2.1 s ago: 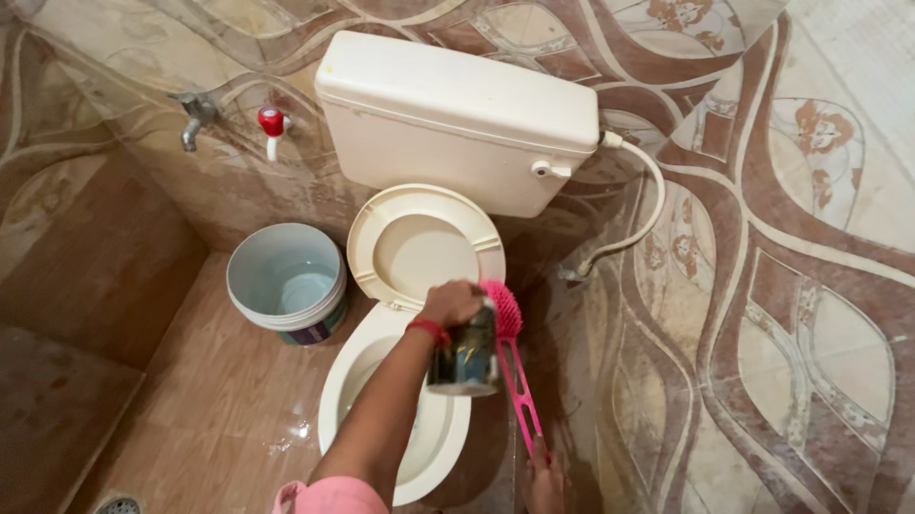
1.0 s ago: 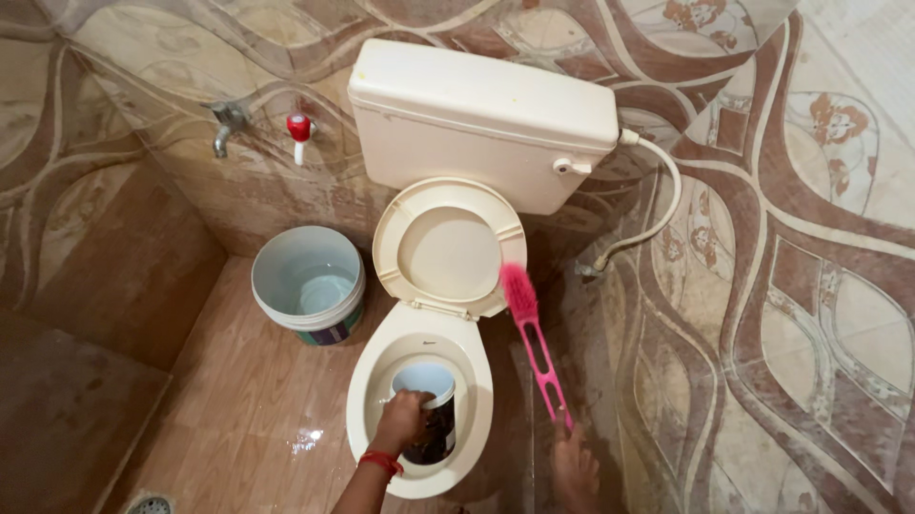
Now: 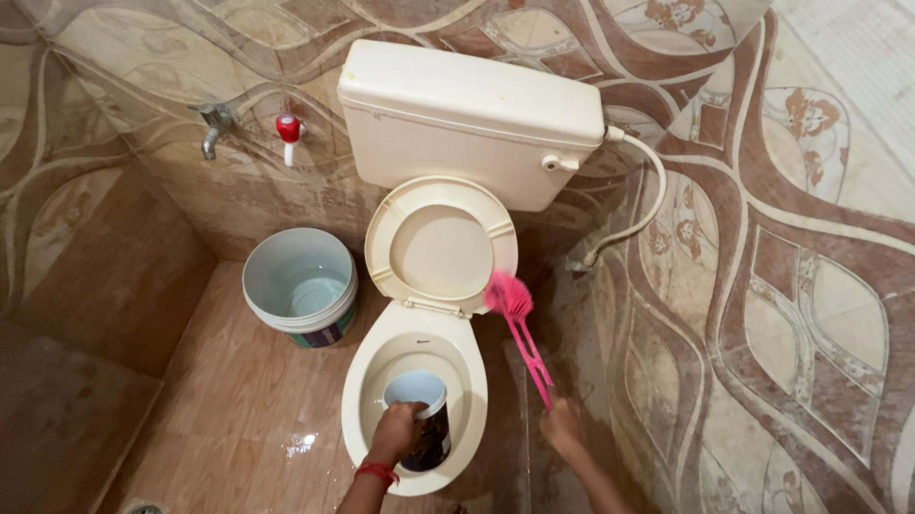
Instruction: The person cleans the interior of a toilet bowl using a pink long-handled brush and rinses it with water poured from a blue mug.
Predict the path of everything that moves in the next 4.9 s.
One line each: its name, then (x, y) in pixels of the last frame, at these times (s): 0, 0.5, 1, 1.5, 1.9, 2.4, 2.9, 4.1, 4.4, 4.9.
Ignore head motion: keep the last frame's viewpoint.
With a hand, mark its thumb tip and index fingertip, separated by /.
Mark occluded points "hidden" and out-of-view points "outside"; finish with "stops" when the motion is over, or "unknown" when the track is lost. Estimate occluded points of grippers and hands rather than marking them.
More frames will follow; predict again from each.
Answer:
pink long-handled toilet brush: (532, 360) (532, 346) (534, 350) (525, 350) (523, 337) (506, 321) (490, 317) (513, 363) (492, 353) (486, 385)
dark mug with pale blue interior: (417, 418) (417, 418) (419, 420) (424, 416) (417, 422) (402, 419) (389, 416) (418, 404) (420, 409) (418, 414)
left hand: (420, 421)/(427, 404) (418, 422)/(425, 405) (417, 425)/(425, 408) (423, 422)/(429, 406) (419, 425)/(425, 411) (399, 428)/(405, 409) (391, 426)/(393, 409) (418, 417)/(423, 401) (421, 422)/(427, 407) (419, 424)/(425, 409)
right hand: (548, 411)/(550, 388) (549, 405)/(551, 381) (550, 417)/(554, 390) (538, 419)/(546, 388) (530, 379)/(528, 360) (514, 366)/(510, 348) (495, 367)/(495, 346) (513, 409)/(514, 390) (487, 399)/(490, 377) (483, 422)/(477, 410)

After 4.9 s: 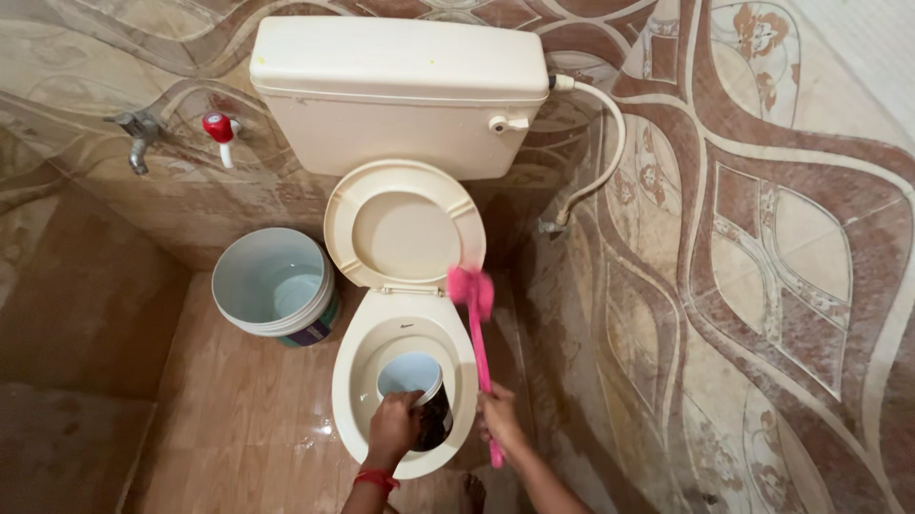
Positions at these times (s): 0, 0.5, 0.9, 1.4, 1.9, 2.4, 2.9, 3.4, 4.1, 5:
pink long-handled toilet brush: (480, 360) (492, 340) (485, 336) (479, 357) (485, 330) (493, 328) (503, 339) (513, 344) (480, 369) (486, 362)
dark mug with pale blue interior: (415, 398) (412, 401) (421, 400) (419, 399) (413, 402) (406, 405) (425, 343) (419, 367) (404, 344) (384, 410)
left hand: (416, 409)/(420, 393) (413, 415)/(416, 399) (422, 414)/(423, 397) (418, 412)/(423, 396) (413, 415)/(418, 398) (407, 411)/(412, 396) (437, 312)/(441, 296) (423, 361)/(437, 346) (416, 364)/(414, 357) (395, 432)/(394, 423)
right hand: (481, 396)/(474, 385) (496, 381)/(489, 370) (487, 382)/(479, 369) (479, 390)/(474, 387) (486, 371)/(482, 367) (497, 369)/(491, 365) (514, 380)/(509, 372) (527, 384)/(521, 378) (495, 402)/(489, 387) (495, 392)/(491, 372)

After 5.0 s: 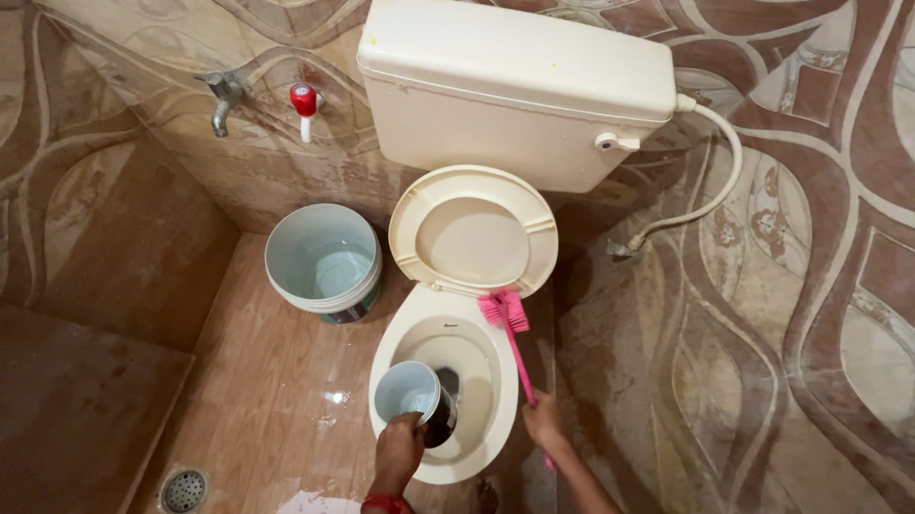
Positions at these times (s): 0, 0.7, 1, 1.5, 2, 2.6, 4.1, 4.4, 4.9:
pink long-handled toilet brush: (520, 370) (525, 366) (526, 368) (510, 367) (506, 358) (442, 340) (436, 342) (439, 348) (433, 340)
dark mug with pale blue interior: (415, 403) (416, 410) (423, 405) (424, 407) (405, 410) (370, 415) (373, 412) (383, 410) (366, 414)
left hand: (423, 427)/(422, 417) (424, 433)/(422, 422) (429, 426)/(427, 414) (434, 429)/(432, 419) (414, 432)/(411, 420) (379, 435)/(376, 421) (381, 433)/(382, 421) (387, 427)/(387, 416) (374, 433)/(372, 422)
right hand: (526, 402)/(524, 381) (529, 403)/(527, 381) (532, 405)/(530, 380) (523, 404)/(522, 388) (519, 391)/(518, 373) (452, 370)/(452, 352) (442, 373)/(442, 354) (448, 383)/(450, 361) (441, 373)/(443, 352)

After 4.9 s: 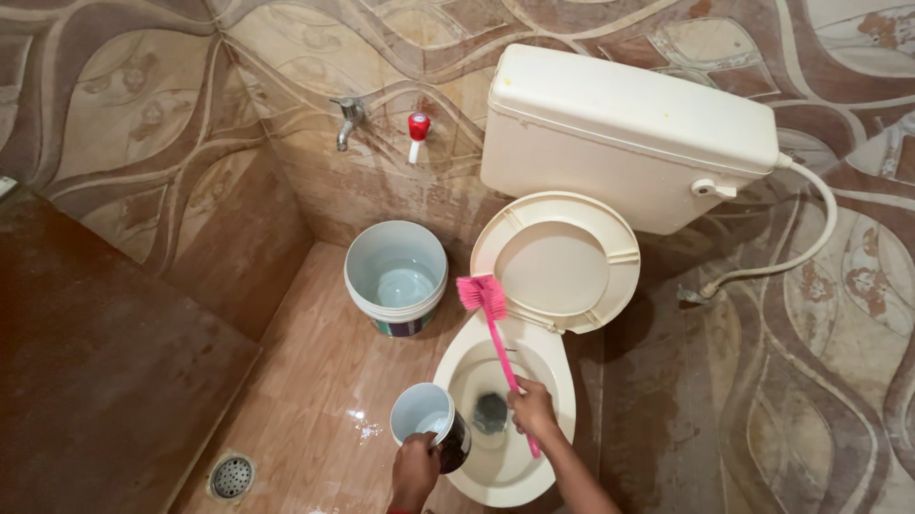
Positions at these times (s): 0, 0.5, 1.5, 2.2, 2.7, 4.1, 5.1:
pink long-handled toilet brush: (505, 361) (496, 357) (512, 397) (501, 381) (490, 393) (556, 392) (518, 390)
dark mug with pale blue interior: (430, 425) (427, 425) (423, 432) (435, 447) (441, 447) (471, 444) (465, 442)
left hand: (437, 446)/(435, 434) (436, 445)/(434, 435) (433, 450)/(429, 441) (445, 474)/(443, 462) (458, 474)/(453, 464) (483, 478)/(479, 465) (479, 469)/(476, 463)
right hand: (511, 394)/(512, 375) (504, 386)/(500, 369) (529, 433)/(526, 413) (519, 431)/(518, 419) (519, 438)/(516, 424) (566, 431)/(562, 430) (530, 424)/(528, 406)

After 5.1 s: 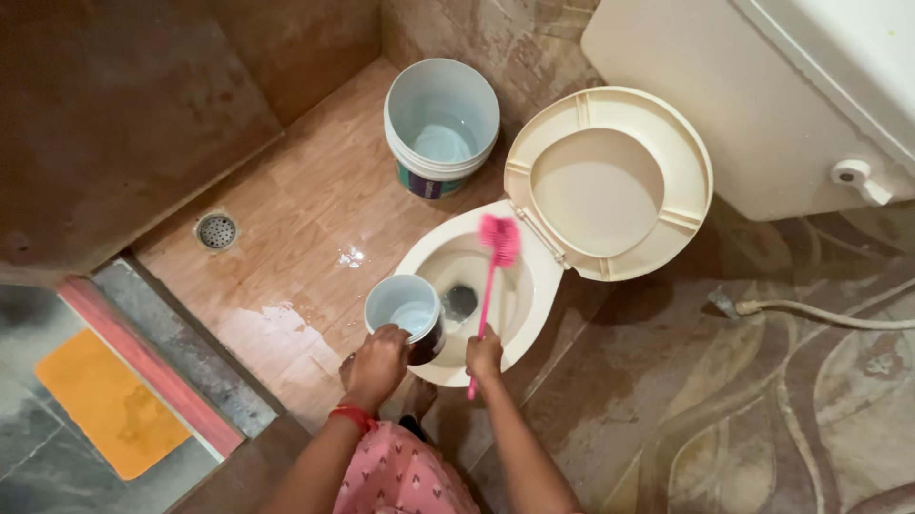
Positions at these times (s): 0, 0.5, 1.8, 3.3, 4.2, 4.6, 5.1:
pink long-handled toilet brush: (486, 303) (474, 310) (482, 316) (474, 336) (486, 362) (485, 323) (475, 327)
dark mug with pale blue interior: (406, 317) (386, 324) (386, 307) (378, 343) (383, 326) stops
left hand: (407, 347)/(407, 340) (393, 349)/(392, 341) (395, 332)/(391, 322) (385, 371)/(383, 366) (386, 353)/(384, 347) (393, 353)/(392, 345) (391, 360)/(389, 352)
right hand: (479, 338)/(488, 322) (481, 354)/(481, 333) (478, 358)/(484, 337) (488, 374)/(485, 353) (508, 390)/(491, 372) (508, 338)/(496, 324) (486, 358)/(484, 338)

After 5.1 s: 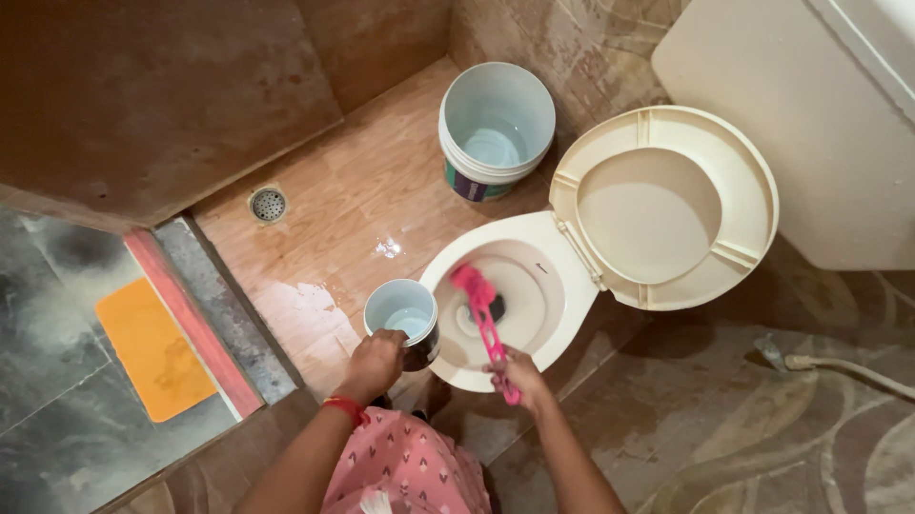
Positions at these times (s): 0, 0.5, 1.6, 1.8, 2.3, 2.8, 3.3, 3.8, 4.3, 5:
pink long-handled toilet brush: (489, 333) (544, 348) (494, 353) (476, 345) (476, 340) (469, 345) (487, 324) (510, 348) (525, 319) (475, 333)
left hand: (402, 350)/(401, 342) (393, 356)/(394, 346) (392, 356)/(390, 351) (399, 355)/(396, 350) (406, 352)/(410, 344) (409, 359)/(407, 355) (411, 358)/(409, 363) (413, 353)/(413, 357) stops
right hand: (495, 365)/(496, 346) (563, 360)/(570, 362) (507, 383)/(510, 377) (480, 376)/(477, 371) (478, 384)/(484, 366) (471, 371)/(466, 362) (473, 345)/(470, 342) (540, 411)/(537, 402) (558, 351)/(548, 336) (470, 360)/(469, 358)

